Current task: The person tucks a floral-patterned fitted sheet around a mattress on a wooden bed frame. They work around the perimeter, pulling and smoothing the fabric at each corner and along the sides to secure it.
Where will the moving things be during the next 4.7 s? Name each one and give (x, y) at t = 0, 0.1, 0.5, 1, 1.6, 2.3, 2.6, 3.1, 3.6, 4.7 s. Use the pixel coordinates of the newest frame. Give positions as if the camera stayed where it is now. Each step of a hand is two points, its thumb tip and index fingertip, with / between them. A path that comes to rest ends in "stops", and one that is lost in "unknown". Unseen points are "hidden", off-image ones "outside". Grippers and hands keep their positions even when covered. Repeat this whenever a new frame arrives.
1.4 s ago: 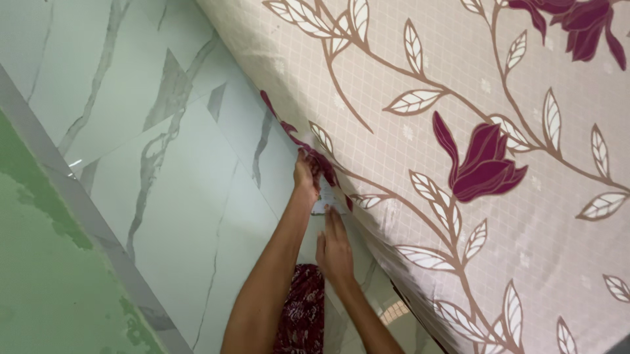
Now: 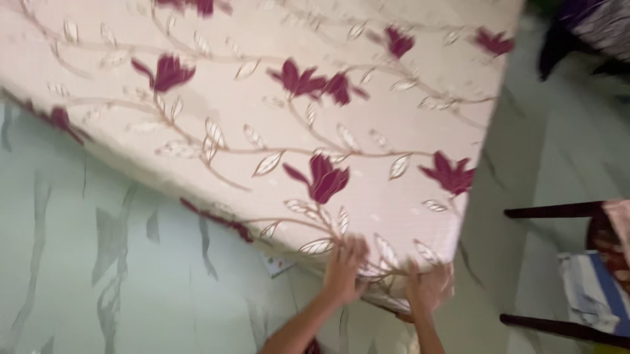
floral fitted bed sheet: (295, 128) (308, 98) (308, 98) (308, 98) (308, 98) (308, 98) outside outside outside outside
left hand: (367, 282)/(366, 244) (379, 314)/(383, 272) (398, 330)/(371, 286) (397, 238)/(365, 204) (549, 157)/(531, 126) (438, 108)/(415, 101) (417, 99)/(389, 96) (392, 67)/(370, 73) (437, 3)/outside (367, 13)/(350, 14)
right hand: (414, 259)/(448, 258) (446, 286)/(479, 284) (524, 340)/(541, 329) (598, 273)/(602, 252) outside (522, 45)/(515, 45) (451, 60)/(444, 56) (453, 5)/outside outside (396, 19)/(385, 10)

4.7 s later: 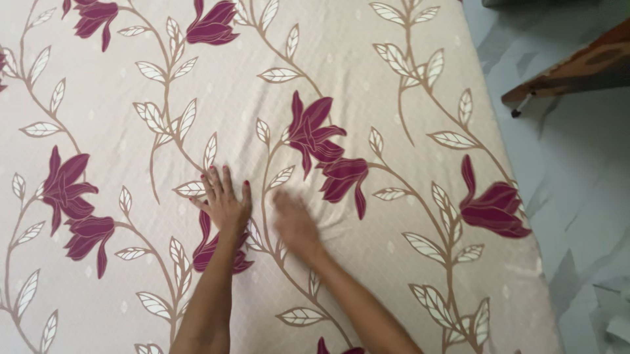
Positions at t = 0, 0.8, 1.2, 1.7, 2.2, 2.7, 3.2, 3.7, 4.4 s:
floral fitted bed sheet: (266, 177) (251, 150) (253, 149) (233, 186) (253, 221) (160, 248) outside outside outside
left hand: (245, 182)/(223, 165) (251, 190)/(227, 169) (250, 189)/(226, 168) (376, 293)/(380, 258) (255, 280)/(242, 258) (172, 328)/(129, 301) outside outside outside
right hand: (282, 218)/(281, 196) (235, 128)/(238, 100) (418, 116)/(444, 101) (375, 184)/(397, 170) (523, 319)/(562, 323) (310, 283)/(328, 251) (117, 348)/(122, 311) outside outside

